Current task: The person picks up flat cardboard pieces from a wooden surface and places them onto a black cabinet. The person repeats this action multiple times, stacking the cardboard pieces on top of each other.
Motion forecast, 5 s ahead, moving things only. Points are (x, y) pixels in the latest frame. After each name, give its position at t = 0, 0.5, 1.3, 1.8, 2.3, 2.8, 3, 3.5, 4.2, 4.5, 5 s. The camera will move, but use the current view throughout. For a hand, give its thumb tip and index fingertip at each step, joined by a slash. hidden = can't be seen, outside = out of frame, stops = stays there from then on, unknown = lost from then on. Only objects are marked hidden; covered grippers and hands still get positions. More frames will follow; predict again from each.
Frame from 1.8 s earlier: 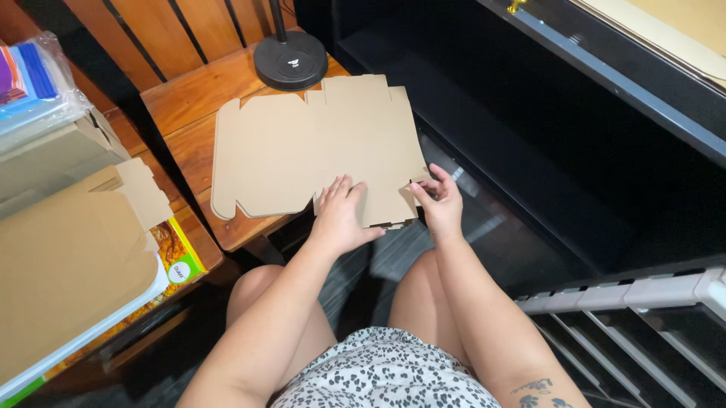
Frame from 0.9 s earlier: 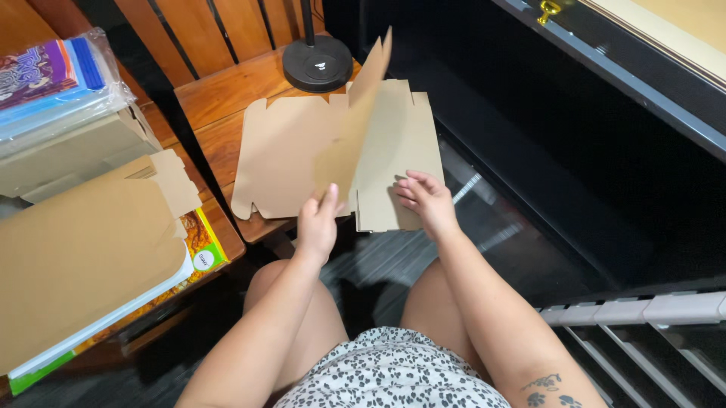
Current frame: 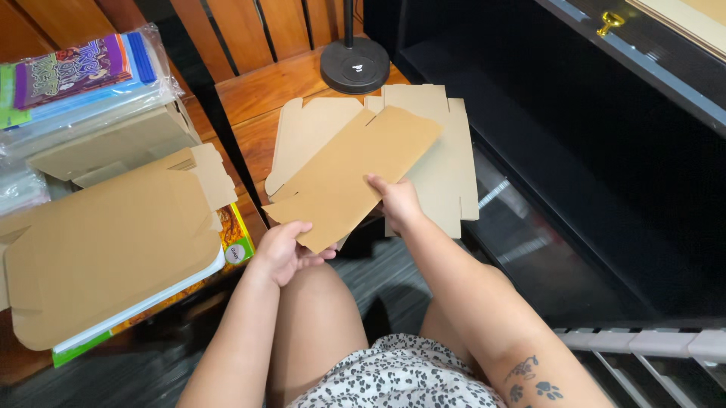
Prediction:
flat brown die-cut cardboard sheet: (354, 176) (372, 166) (378, 154) (479, 107) outside outside outside outside outside stops
left hand: (313, 222)/(320, 227) (308, 201)/(292, 193) (303, 193)/(283, 186) (331, 144)/(299, 124) outside outside outside outside outside outside outside
right hand: (366, 173)/(375, 174) (377, 184)/(377, 183) (446, 181)/(456, 174) (587, 208)/(618, 193) outside outside outside outside outside outside outside

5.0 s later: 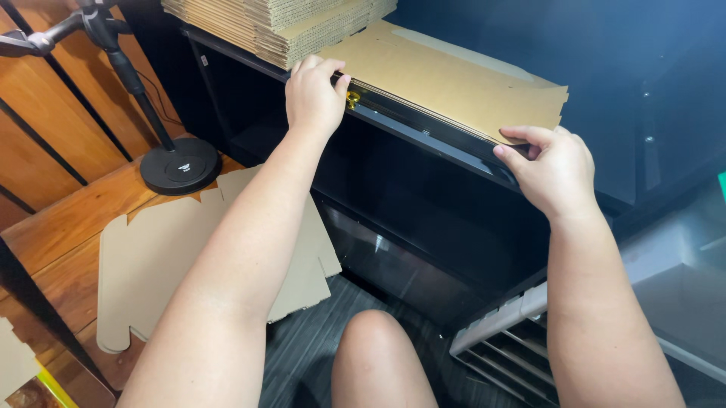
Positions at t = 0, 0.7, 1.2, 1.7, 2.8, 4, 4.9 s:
flat brown die-cut cardboard sheet: (440, 79) (424, 82) stops
flat brown die-cut cardboard sheet: (179, 244) (179, 244) (179, 244) (179, 244) (164, 282) (157, 282) (162, 277)
left hand: (345, 77)/(343, 66) (333, 85)/(320, 61) (264, 228)/(252, 213) (181, 325)/(169, 305) (179, 327)/(170, 311) (113, 315)/(57, 323) (111, 321)/(100, 317)
right hand: (498, 146)/(504, 133) (515, 161)/(549, 112) (413, 191)/(415, 176) (324, 250)/(324, 243) (326, 258)/(328, 250) (324, 257)/(326, 248) (304, 254)/(318, 240)

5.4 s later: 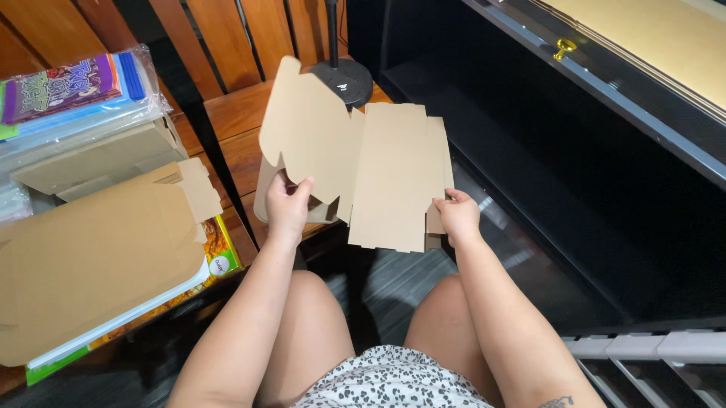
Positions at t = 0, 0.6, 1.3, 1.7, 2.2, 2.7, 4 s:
flat brown die-cut cardboard sheet: (357, 168) (409, 157) (413, 168) (403, 119) (368, 171) (370, 170) (386, 109)
left hand: (310, 180)/(299, 169) (390, 224)/(384, 195) (389, 225)/(381, 208) (331, 159)/(353, 165) (304, 181)/(301, 182) (308, 191)/(304, 187) (297, 201)/(273, 147)
right hand: (437, 199)/(449, 191) (443, 196)/(441, 191) (432, 202)/(445, 197) (433, 178)/(433, 165) (436, 205)/(421, 195) (440, 202)/(442, 198) (463, 201)/(476, 155)

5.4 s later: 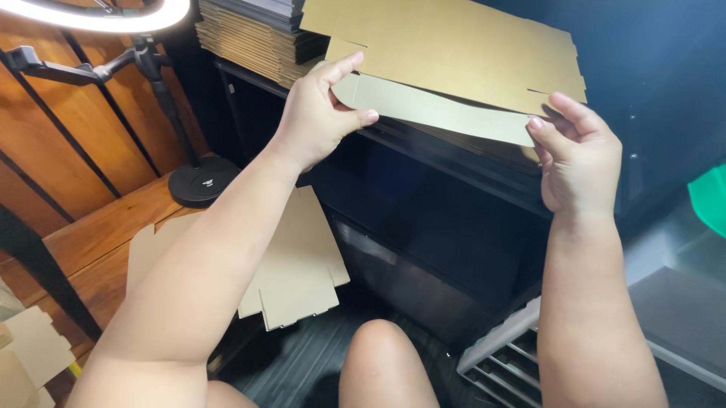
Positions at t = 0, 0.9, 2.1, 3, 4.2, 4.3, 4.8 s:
flat brown die-cut cardboard sheet: (445, 66) (455, 96) (449, 102) (448, 102) (435, 114) stops
left hand: (377, 118)/(362, 53) (374, 103)/(376, 74) (363, 99)/(368, 87) (365, 100)/(372, 94) (214, 239)/(212, 229) (182, 275)/(177, 267) (169, 314)/(158, 310)
right hand: (530, 122)/(553, 96) (481, 143)/(503, 121) (489, 146)/(495, 143) (482, 145)/(495, 140) (399, 185)/(401, 183) (359, 208)/(358, 207) (327, 259)/(330, 249)

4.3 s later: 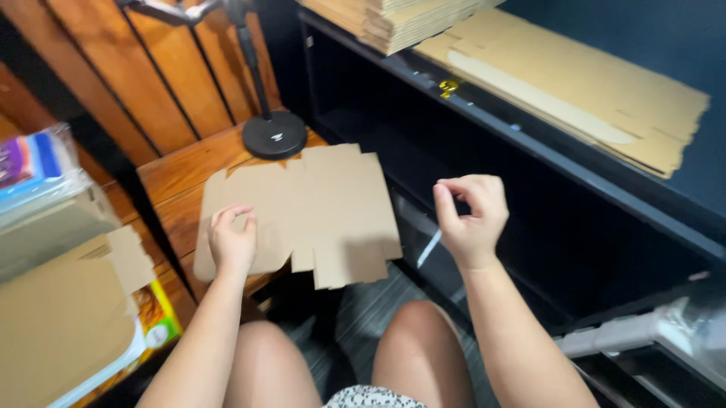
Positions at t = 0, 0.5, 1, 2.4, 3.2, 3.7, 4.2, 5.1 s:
flat brown die-cut cardboard sheet: (301, 218) (301, 218) (263, 218) (273, 215) (265, 214) (220, 212) (231, 226) (249, 237)
left hand: (253, 218)/(250, 209) (239, 250)/(230, 245) (238, 250)/(223, 242) (368, 288)/(352, 239) (315, 244)/(321, 254) (231, 257)/(234, 252) (226, 274)/(223, 270) (226, 265)/(219, 265)
right hand: (440, 183)/(440, 181) (388, 229)/(393, 219) (390, 233)/(397, 226) (401, 228)/(407, 220) (405, 227)/(404, 224) (381, 223)/(381, 219) (338, 230)/(340, 226) (365, 231)/(376, 230)

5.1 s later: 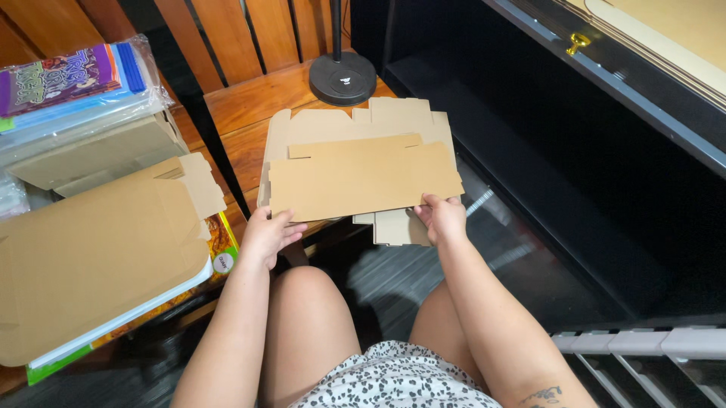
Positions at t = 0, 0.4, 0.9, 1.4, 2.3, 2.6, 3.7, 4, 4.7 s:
flat brown die-cut cardboard sheet: (363, 179) (362, 178) (361, 157) (494, 57) outside outside outside outside outside
left hand: (294, 208)/(283, 207) (291, 210)/(265, 203) (273, 198)/(235, 182) (312, 130)/(296, 126) outside outside outside (590, 0)/outside (587, 1)/outside
right hand: (426, 194)/(437, 194) (435, 193)/(439, 195) (441, 191)/(453, 178) (615, 161)/outside outside outside outside outside outside

